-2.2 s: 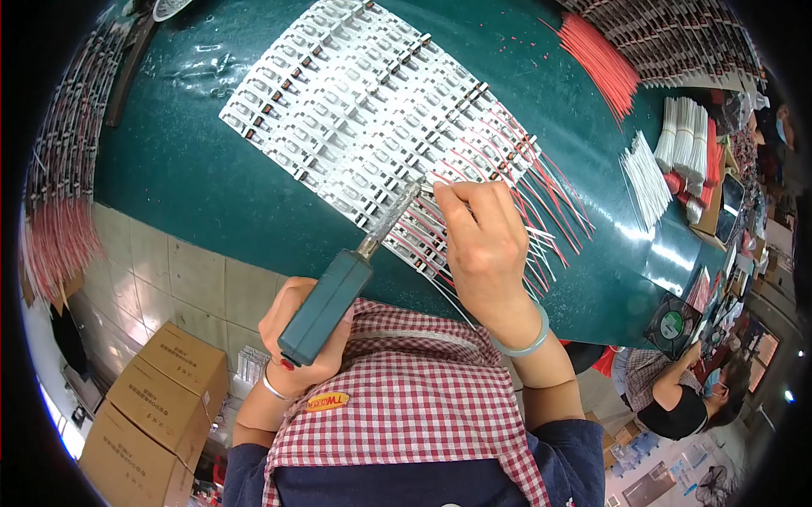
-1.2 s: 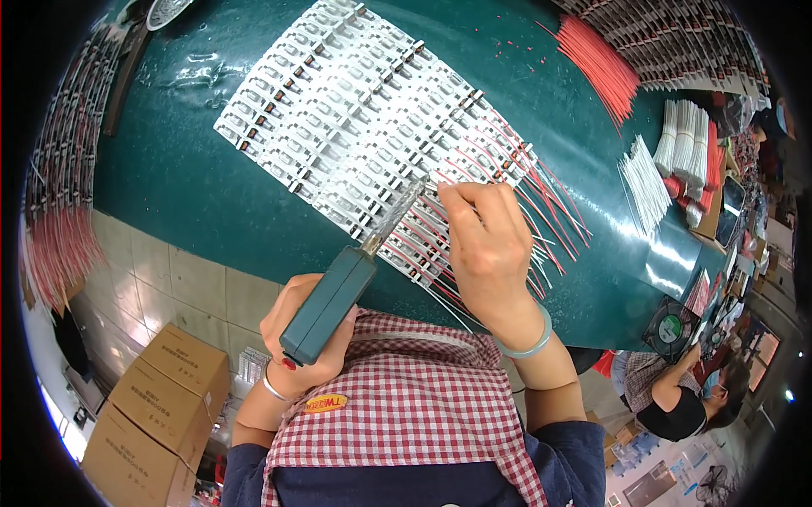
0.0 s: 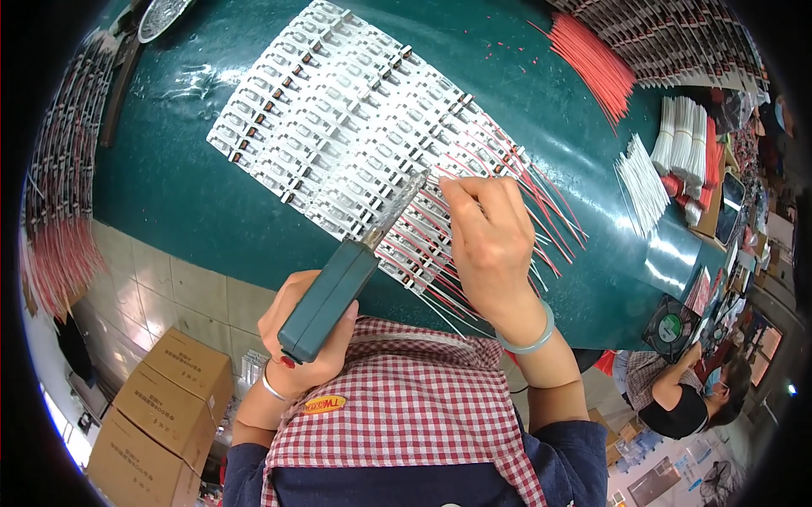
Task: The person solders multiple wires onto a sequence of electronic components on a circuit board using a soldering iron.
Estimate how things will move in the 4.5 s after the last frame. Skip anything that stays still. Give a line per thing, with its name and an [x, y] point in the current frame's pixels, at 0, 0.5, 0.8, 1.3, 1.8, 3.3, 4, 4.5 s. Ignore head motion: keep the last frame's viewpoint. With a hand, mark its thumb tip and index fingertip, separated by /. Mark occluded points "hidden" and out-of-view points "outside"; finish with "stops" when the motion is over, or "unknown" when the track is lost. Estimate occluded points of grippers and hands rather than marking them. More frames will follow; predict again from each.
green soldering iron: [350, 265] [339, 274] [343, 264] [359, 251] [347, 257] [364, 241] [352, 236] [366, 229]
small bunch of white wires: [491, 212] [491, 211] [501, 208] [498, 200] [500, 200] [499, 191] [504, 190] [503, 184]
left hand: [349, 302]/[343, 286] [340, 314]/[335, 300] [343, 305]/[335, 287] [355, 296]/[350, 278] [346, 303]/[338, 287] [357, 288]/[353, 269] [349, 294]/[341, 263] [355, 285]/[352, 264]
right hand: [457, 213]/[452, 181] [454, 214]/[449, 180] [467, 209]/[463, 176] [465, 203]/[458, 171] [467, 194]/[460, 173] [467, 185]/[460, 162] [468, 181]/[463, 161] [470, 176]/[467, 153]

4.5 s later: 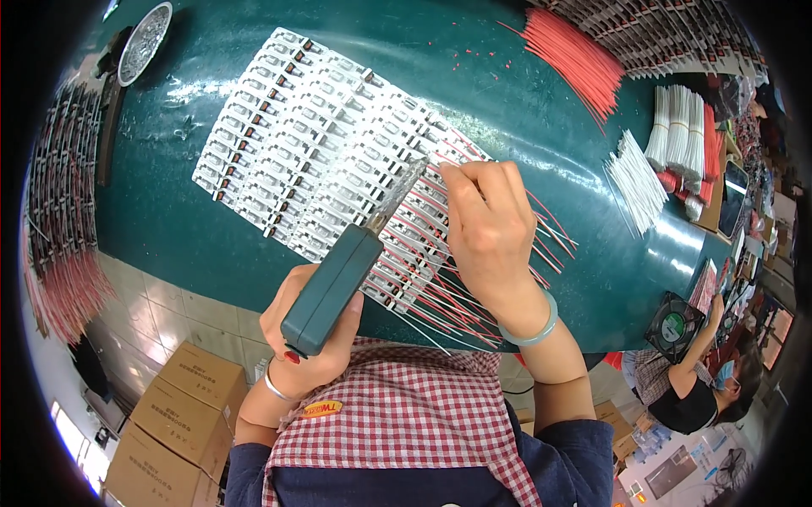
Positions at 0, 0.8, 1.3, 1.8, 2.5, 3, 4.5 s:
green soldering iron: [357, 248] [338, 252] [304, 242] [319, 246] [335, 231] [369, 231] [383, 219]
small bunch of white wires: hidden hidden hidden [659, 191] [531, 175] [516, 184] [522, 173]
left hand: [349, 302]/[344, 283] [347, 305]/[337, 281] [318, 289]/[301, 263] [330, 293]/[312, 267] [342, 290]/[328, 263] [364, 286]/[354, 263] [372, 279]/[366, 261]
right hand: [456, 189]/[450, 168] [474, 187]/[473, 165] [618, 179]/[624, 172] [635, 174]/[634, 163] [493, 183]/[487, 160] [474, 191]/[471, 158] [480, 178]/[478, 147]

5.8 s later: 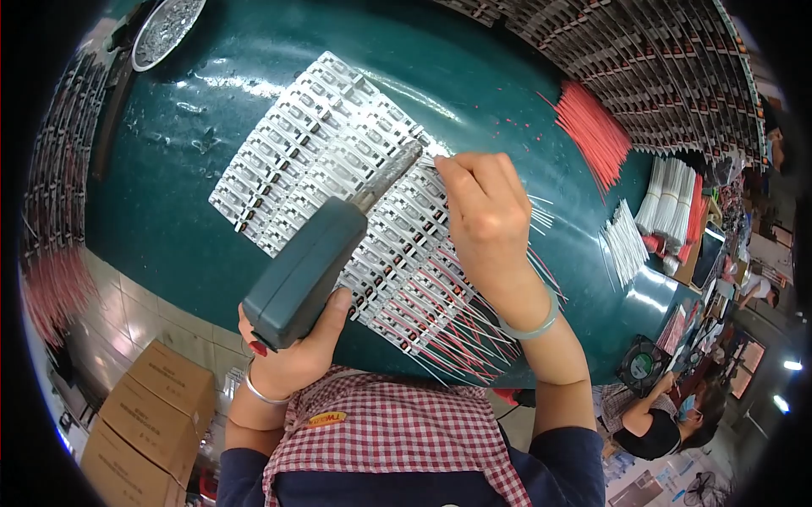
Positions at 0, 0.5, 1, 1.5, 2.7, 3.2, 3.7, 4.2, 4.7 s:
green soldering iron: [337, 223] [353, 221] [325, 229] [332, 233] [311, 245] [315, 242] [304, 245] [299, 256] [307, 253]
small bunch of white wires: [492, 185] [489, 182] [488, 181] [472, 192] [457, 202] [456, 200] [455, 198] [446, 204] [444, 204]
left hand: [341, 296]/[325, 265] [345, 286]/[336, 263] [330, 297]/[309, 268] [327, 297]/[316, 275] [312, 309]/[301, 284] [313, 306]/[305, 289] [309, 311]/[292, 285] [304, 317]/[292, 298] [307, 317]/[299, 302]
right hand: [454, 179]/[444, 162] [451, 188]/[444, 161] [449, 177]/[441, 157] [436, 195]/[430, 161] [419, 200]/[414, 170] [418, 199]/[412, 167] [417, 197]/[413, 165] [409, 201]/[399, 178] [405, 205]/[402, 176]

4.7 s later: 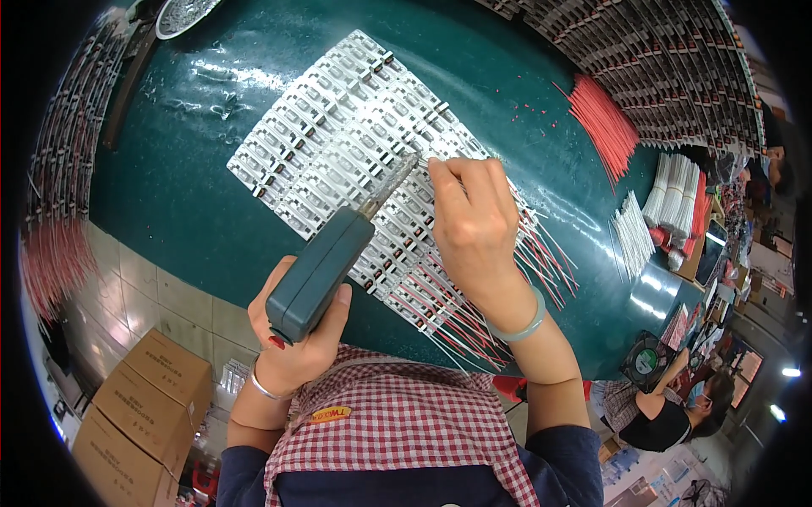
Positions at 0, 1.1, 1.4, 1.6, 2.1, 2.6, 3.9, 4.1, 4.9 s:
green soldering iron: [346, 229] [339, 241] [340, 240] [331, 241] [322, 251] [336, 249] [332, 257] [331, 256] [283, 249]
small bunch of white wires: [480, 191] [472, 202] [472, 202] [473, 202] [467, 210] [467, 211] [462, 216] [462, 217] hidden
left hand: [340, 293]/[335, 276] [336, 301]/[329, 282] [337, 300]/[330, 284] [334, 303]/[322, 281] [330, 309]/[316, 287] [335, 306]/[329, 292] [333, 312]/[325, 297] [331, 312]/[323, 296] [308, 299]/[292, 270]
right hand: [442, 192]/[441, 163] [439, 198]/[430, 174] [436, 201]/[432, 172] [437, 196]/[431, 172] [435, 201]/[423, 184] [433, 207]/[425, 183] [432, 213]/[421, 189] [427, 205]/[419, 191] [613, 231]/[621, 222]

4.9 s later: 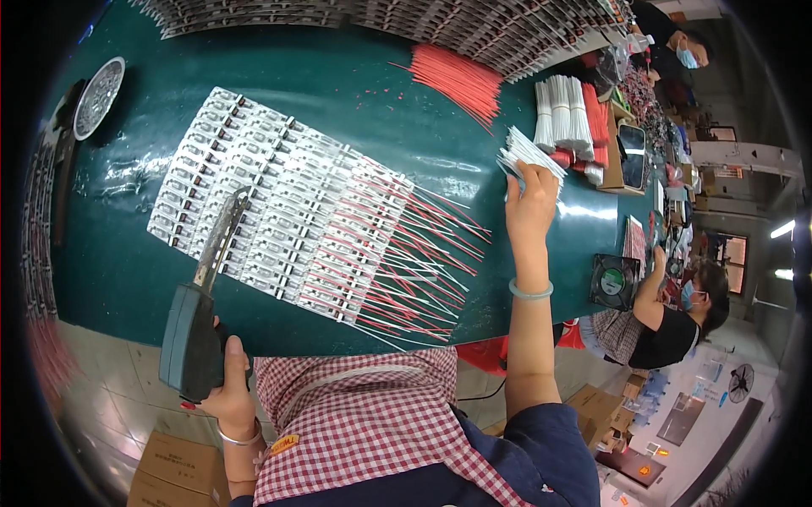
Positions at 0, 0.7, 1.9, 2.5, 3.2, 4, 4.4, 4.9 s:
green soldering iron: [195, 299] [204, 306] [228, 304] [244, 300] [234, 316] [236, 318] [230, 327] [245, 318]
small bunch of white wires: hidden [534, 161] [335, 230] [334, 229] [330, 242] [332, 241] [335, 243] [331, 249]
left hand: [229, 338]/[208, 315] [233, 340]/[210, 322] [248, 348]/[233, 333] [257, 348]/[245, 334] [253, 356]/[238, 341] [255, 358]/[243, 346] [251, 363]/[238, 348] [260, 360]/[246, 347]
right hand: [514, 175]/[517, 163] [516, 156]/[512, 147] [311, 230]/[290, 215] [310, 225]/[289, 216] [305, 235]/[283, 226] [308, 244]/[287, 224] [312, 243]/[287, 226] [307, 249]/[285, 233]

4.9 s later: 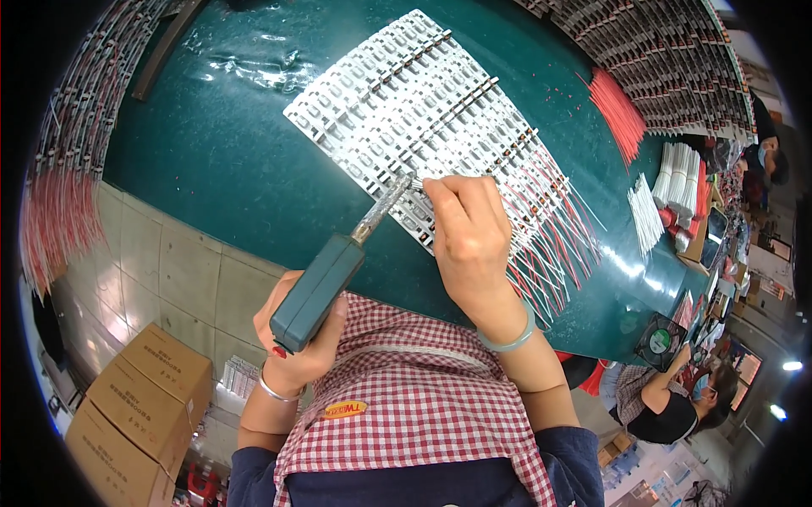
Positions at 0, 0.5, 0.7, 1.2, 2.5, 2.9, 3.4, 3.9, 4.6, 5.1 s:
green soldering iron: [340, 253] [312, 267] [314, 268] [334, 265] [329, 273] [336, 271] [318, 280] [325, 280] [305, 286] [291, 271]
small bunch of white wires: [473, 217] [476, 217] [476, 217] [467, 223] [462, 230] [462, 230] [462, 230] [454, 237] [455, 237] [637, 228]
left hand: [339, 303]/[329, 284] [325, 309]/[315, 289] [326, 311]/[317, 291] [333, 311]/[324, 292] [332, 320]/[322, 302] [335, 315]/[326, 302] [327, 324]/[317, 305] [328, 324]/[319, 307] [322, 327]/[312, 307] [312, 311]/[294, 281]
right hand: [443, 207]/[435, 182] [444, 209]/[437, 181] [444, 209]/[436, 182] [434, 207]/[426, 190] [432, 218]/[423, 197] [432, 216]/[422, 198] [430, 215]/[423, 197] [422, 221]/[415, 206] [425, 227]/[417, 204] [618, 214]/[622, 206]

